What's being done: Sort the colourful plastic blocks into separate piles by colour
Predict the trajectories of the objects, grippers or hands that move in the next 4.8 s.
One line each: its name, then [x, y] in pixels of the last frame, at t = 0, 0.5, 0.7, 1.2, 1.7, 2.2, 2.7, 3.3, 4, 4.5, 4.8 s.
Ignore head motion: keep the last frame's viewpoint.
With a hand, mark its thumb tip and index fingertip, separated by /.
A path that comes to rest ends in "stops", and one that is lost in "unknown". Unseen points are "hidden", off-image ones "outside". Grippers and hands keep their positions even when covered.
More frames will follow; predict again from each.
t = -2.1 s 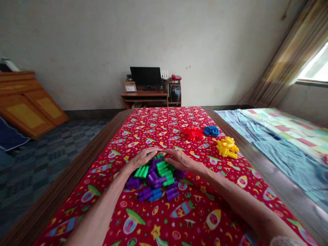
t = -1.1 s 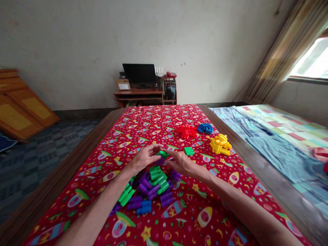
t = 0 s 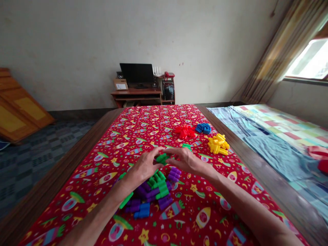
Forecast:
green plastic block: [162, 159] [192, 146] [188, 148] [188, 148] [188, 148] hidden hidden hidden hidden hidden hidden
green plastic block: [153, 170] [154, 170] [157, 165] [182, 143] [184, 146] hidden hidden hidden hidden hidden hidden
green plastic block: [159, 177] [159, 177] [159, 177] [162, 177] [163, 165] [191, 138] [190, 147] hidden hidden hidden hidden
green plastic block: hidden hidden hidden [134, 167] [136, 169] [137, 171] [146, 160] [189, 146] [192, 148] hidden hidden
green plastic block: [162, 191] [162, 191] [162, 191] [162, 191] [162, 191] [162, 191] [162, 191] [162, 191] [164, 183] [171, 165] [186, 153]
left hand: [163, 164]/[166, 149] [151, 174]/[156, 165] [155, 169]/[160, 160] [167, 171]/[168, 160] [164, 159]/[163, 157] [143, 162]/[145, 156] [146, 162]/[146, 157] [167, 176]/[171, 170] [152, 183]/[159, 176] [163, 169]/[165, 161] [155, 160]/[152, 163]
right hand: [167, 161]/[162, 156] [194, 145]/[195, 149] [190, 141]/[194, 148] [182, 143]/[179, 143] [186, 141]/[181, 140] [192, 138]/[189, 140] [190, 142]/[189, 145] [191, 145]/[188, 148] [165, 193]/[160, 178] [168, 173]/[169, 168] [185, 161]/[185, 158]

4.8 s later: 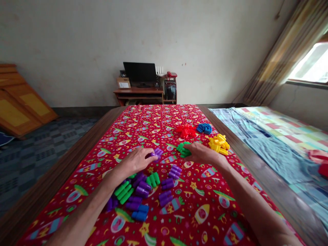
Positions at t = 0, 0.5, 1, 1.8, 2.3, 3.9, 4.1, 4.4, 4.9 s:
blue plastic block: [140, 213] [140, 213] [140, 213] [140, 213] [140, 213] [140, 213] [140, 213] [140, 213] [153, 182]
green plastic block: [153, 180] [154, 179] [161, 156] [192, 142] hidden hidden hidden hidden hidden
green plastic block: [124, 192] [124, 192] [124, 192] [124, 192] [123, 184] hidden hidden hidden hidden
green plastic block: [132, 176] [132, 176] [132, 176] [132, 176] [131, 177] [148, 159] [148, 157] [148, 156] [143, 153]
left hand: [157, 157]/[153, 160] [149, 183]/[154, 175] [162, 161]/[161, 158] [145, 150]/[147, 148] [130, 184]/[135, 176] [156, 175]/[150, 151] [152, 159]/[152, 152] [152, 158]/[152, 151] [145, 153]/[143, 150]
right hand: [185, 160]/[185, 157] [202, 151]/[199, 149] [167, 165]/[164, 162] [200, 141]/[196, 144] [193, 142]/[192, 146] unknown

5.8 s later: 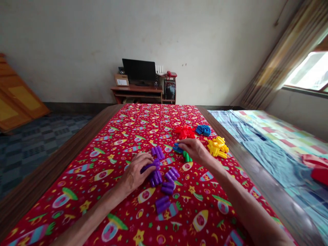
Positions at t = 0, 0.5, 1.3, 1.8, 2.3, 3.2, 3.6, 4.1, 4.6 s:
blue plastic block: [178, 148] [207, 133] [207, 133] [207, 133] [207, 133] [207, 133] [207, 133] hidden hidden
green plastic block: hidden hidden [144, 158] [171, 146] [190, 141] [190, 144] hidden hidden hidden
purple plastic block: [168, 188] [168, 188] [168, 188] [168, 188] [168, 188] [163, 189] [164, 177] [190, 174] [214, 171]
left hand: [155, 166]/[153, 167] [147, 160]/[151, 156] [145, 159]/[143, 157] [150, 158]/[152, 158] [147, 160]/[150, 160] [148, 164]/[152, 153] [156, 174]/[155, 169] [153, 171]/[153, 167] [155, 170]/[158, 160]
right hand: [180, 145]/[176, 147] [211, 129]/[209, 129] [178, 145]/[176, 148] [171, 152]/[170, 148] [190, 138]/[192, 141] [159, 195]/[158, 178] [169, 182]/[163, 180] [205, 171]/[198, 168] [186, 177]/[178, 174]

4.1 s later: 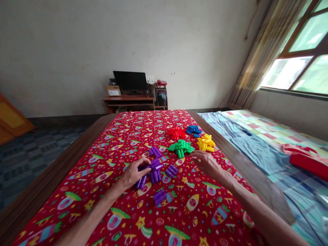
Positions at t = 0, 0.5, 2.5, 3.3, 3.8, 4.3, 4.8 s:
purple plastic block: [182, 167] [202, 162] [202, 162] [202, 162] hidden hidden hidden
purple plastic block: [155, 152] [155, 152] [155, 152] [155, 152] [155, 152] [157, 154] [180, 157]
purple plastic block: hidden [158, 170] [158, 170] [168, 169] [193, 163] hidden hidden
left hand: [150, 168]/[149, 166] [151, 168]/[153, 160] [149, 167]/[153, 167] [150, 167]/[153, 168] [146, 162]/[151, 161] [157, 157]/[162, 152] [168, 161]/[165, 159]
right hand: [193, 162]/[188, 160] [179, 170]/[172, 169] [197, 155]/[200, 158] [169, 175]/[164, 168] [195, 157]/[195, 157] [181, 159]/[181, 159] [182, 158]/[181, 160]

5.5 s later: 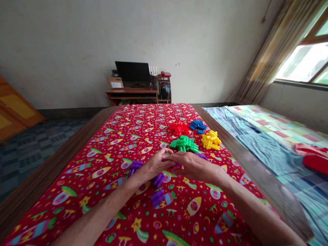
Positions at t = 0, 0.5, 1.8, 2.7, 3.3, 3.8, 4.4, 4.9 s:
purple plastic block: [158, 180] [158, 180] [158, 180] [158, 180] [174, 170] [212, 159] hidden hidden
purple plastic block: [173, 163] [202, 162] hidden hidden hidden hidden hidden hidden
purple plastic block: [139, 181] [139, 181] [139, 181] [139, 181] [145, 184] [153, 182] [170, 182] [201, 165]
left hand: [176, 162]/[174, 155] [169, 157]/[172, 158] [173, 164]/[176, 165] [157, 159]/[161, 158] [151, 180]/[159, 173] [155, 179]/[162, 172] [176, 184]/[172, 157] [168, 183]/[175, 170]
right hand: [173, 168]/[166, 164] [200, 156]/[198, 156] [191, 164]/[192, 157] [182, 171]/[180, 160] [170, 174]/[169, 172] [214, 152]/[214, 157] [174, 176]/[167, 172] [200, 159]/[199, 163]

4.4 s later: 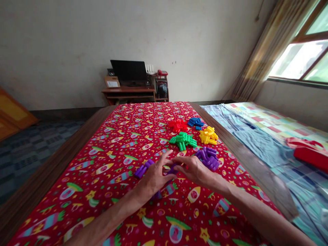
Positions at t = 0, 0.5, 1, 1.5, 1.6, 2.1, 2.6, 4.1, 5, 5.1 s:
purple plastic block: [173, 169] [200, 156] hidden hidden hidden hidden hidden hidden hidden hidden
purple plastic block: hidden [166, 173] [176, 170] [212, 153] [210, 153] hidden hidden hidden hidden hidden
purple plastic block: [149, 165] [149, 165] [149, 165] [150, 164] [152, 164] [168, 168] [206, 155] hidden hidden hidden
left hand: [177, 175]/[172, 151] [169, 176]/[175, 164] [172, 166]/[171, 164] [150, 168]/[153, 159] [152, 167]/[155, 160] [168, 170]/[168, 156] [144, 174]/[150, 167] [195, 159]/[197, 149] [157, 144]/[161, 136] [142, 140]/[145, 135]
right hand: [175, 168]/[168, 164] [198, 153]/[197, 157] [175, 174]/[171, 167] [208, 150]/[205, 149] [207, 148]/[203, 148] [171, 170]/[168, 170] [205, 157]/[208, 161] [216, 144]/[209, 146] [170, 154]/[164, 156] [151, 158]/[149, 161]

